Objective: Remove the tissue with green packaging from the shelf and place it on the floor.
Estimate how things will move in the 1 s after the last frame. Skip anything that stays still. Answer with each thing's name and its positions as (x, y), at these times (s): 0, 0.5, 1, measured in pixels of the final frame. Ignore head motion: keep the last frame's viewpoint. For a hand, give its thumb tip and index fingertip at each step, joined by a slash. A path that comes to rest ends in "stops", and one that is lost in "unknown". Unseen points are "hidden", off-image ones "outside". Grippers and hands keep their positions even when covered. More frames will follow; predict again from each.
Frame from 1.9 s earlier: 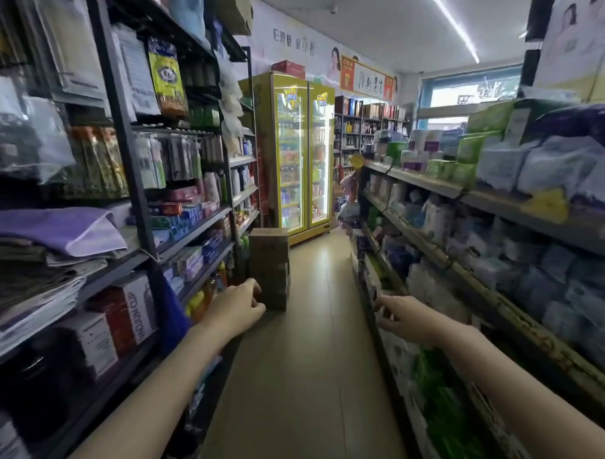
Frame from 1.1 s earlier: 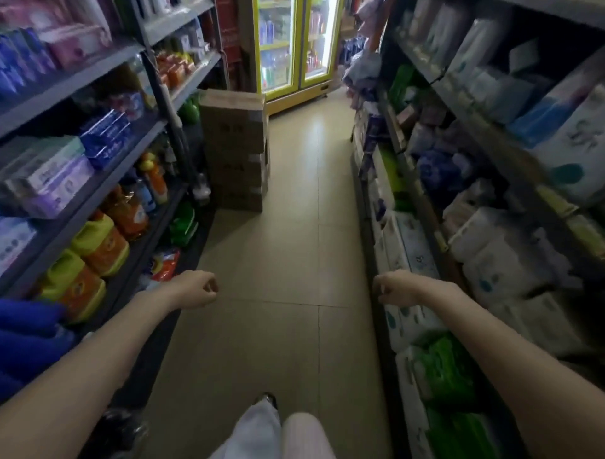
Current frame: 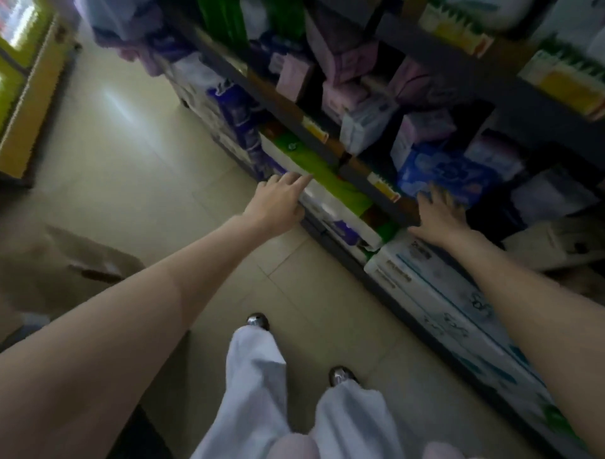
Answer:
left hand: (302, 205)/(311, 166) (201, 101)/(208, 76) (150, 4)/outside
right hand: (405, 227)/(420, 188) (285, 129)/(294, 100) (183, 4)/outside

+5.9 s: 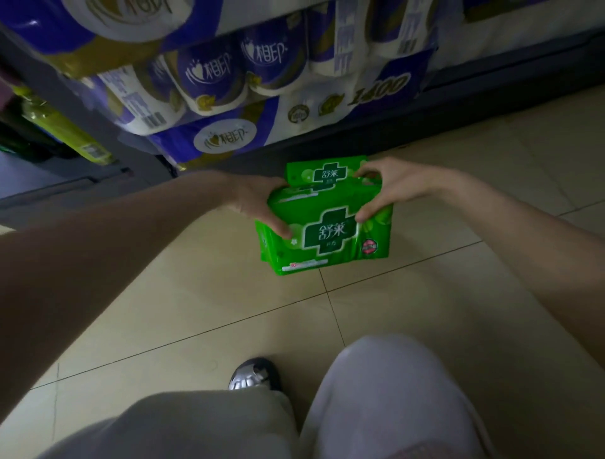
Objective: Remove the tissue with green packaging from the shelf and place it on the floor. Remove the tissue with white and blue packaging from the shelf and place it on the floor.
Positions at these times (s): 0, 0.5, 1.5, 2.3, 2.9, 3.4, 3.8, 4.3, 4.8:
green tissue pack with cross logo: (326, 173) (326, 173) (347, 178) (325, 167) stops
green tissue pack with cross logo: (326, 230) (422, 210) (422, 159) (449, 106) stops
left hand: (287, 238)/(293, 195) (306, 229)/(308, 195) (338, 197)/(370, 186) outside unknown
right hand: (355, 219)/(348, 172) (438, 213)/(421, 176) (446, 168)/(431, 134) outside unknown

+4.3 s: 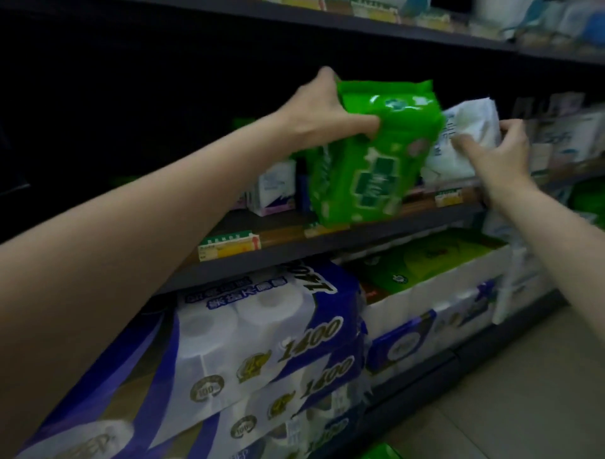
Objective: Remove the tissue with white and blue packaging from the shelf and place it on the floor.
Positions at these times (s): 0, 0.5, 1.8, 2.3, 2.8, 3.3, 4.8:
green tissue pack with cross logo: (373, 156) (441, 411) outside outside outside stops
white cotton tissue pack: (461, 142) (511, 408) (421, 440) stops
left hand: (381, 123)/(346, 88) (454, 386)/(429, 356) outside outside (413, 263)/(412, 239) (286, 203)/(286, 184) (280, 194)/(262, 150)
right hand: (451, 134)/(486, 127) (495, 392)/(512, 377) outside outside (442, 229)/(447, 202) (359, 197)/(325, 164) (357, 187)/(336, 175)

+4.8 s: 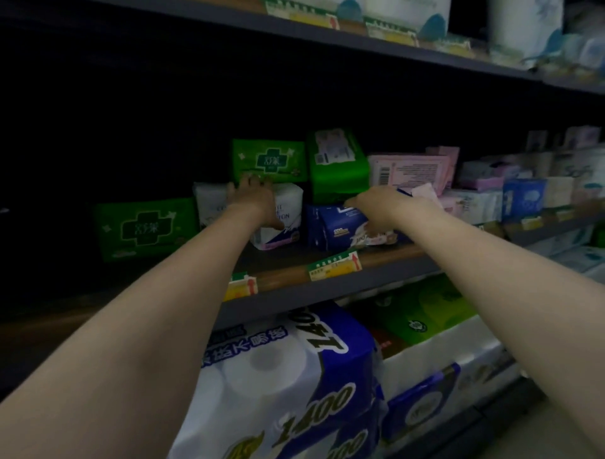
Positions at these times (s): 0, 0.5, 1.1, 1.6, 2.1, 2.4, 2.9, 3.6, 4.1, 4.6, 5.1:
white cotton tissue pack: (279, 216) (284, 229) (286, 224) (387, 194) outside outside outside outside outside stops
dark blue tissue pack: (354, 227) (374, 215) (375, 220) (457, 165) (575, 458) outside outside outside stops
left hand: (282, 226)/(264, 177) (271, 233)/(268, 193) (309, 236)/(313, 212) (408, 185)/(413, 135) outside/(491, 418) outside/(498, 444) outside outside outside (468, 246)/(465, 228) (300, 218)/(302, 179)
right hand: (369, 221)/(345, 206) (384, 216)/(358, 192) (383, 221)/(363, 197) (471, 189)/(465, 146) outside/(561, 432) outside/(534, 444) outside/(500, 456) outside outside (492, 224)/(502, 199) (345, 183)/(372, 149)

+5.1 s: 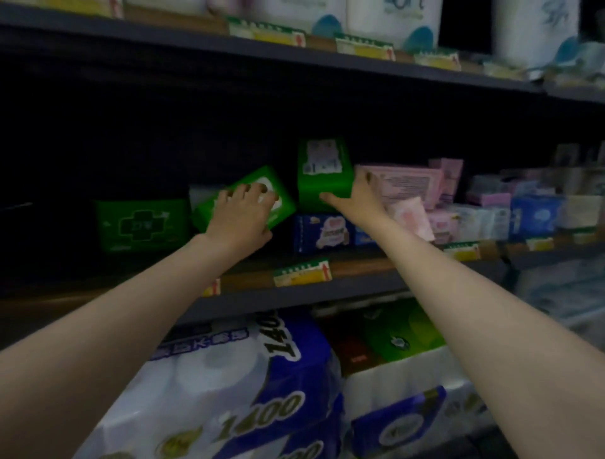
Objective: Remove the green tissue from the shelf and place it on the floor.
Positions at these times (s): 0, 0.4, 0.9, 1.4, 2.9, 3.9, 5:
green tissue pack with cross logo: (246, 203) (251, 211) (247, 212) (254, 215) (464, 341) outside outside
green tissue pack with cross logo: (324, 174) (325, 172) (327, 170) (348, 204) (572, 320) outside outside
left hand: (270, 224)/(276, 188) (252, 213)/(231, 172) (258, 218)/(245, 198) (252, 199)/(230, 187) (494, 369)/(471, 261) outside outside
right hand: (319, 193)/(352, 160) (310, 194)/(337, 159) (292, 186)/(340, 162) (331, 189)/(366, 179) (559, 303)/(603, 288) outside outside

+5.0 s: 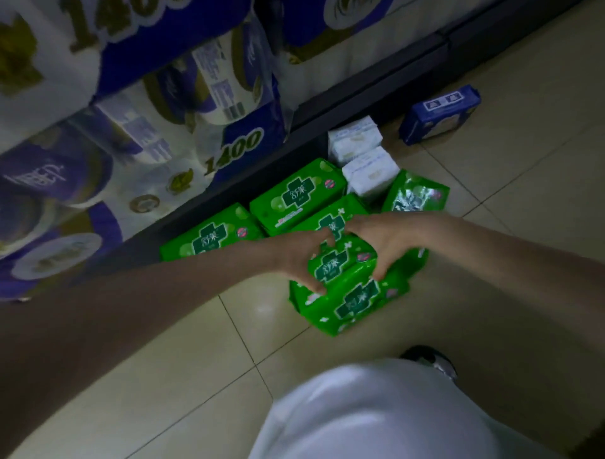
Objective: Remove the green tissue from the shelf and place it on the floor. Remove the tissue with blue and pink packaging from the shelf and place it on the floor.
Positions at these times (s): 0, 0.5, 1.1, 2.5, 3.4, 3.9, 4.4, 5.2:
green tissue pack with cross logo: (345, 284) (350, 271) (354, 269) (354, 269) hidden hidden hidden hidden
green tissue pack with cross logo: (414, 210) (421, 203) (435, 162) (207, 270) hidden hidden hidden hidden
left hand: (325, 294)/(331, 246) (333, 275)/(353, 227) (349, 266)/(358, 215) (216, 285)/(193, 228) unknown
right hand: (370, 280)/(340, 228) (385, 209)/(404, 186) (417, 142)/(473, 122) (252, 241)/(264, 219) unknown

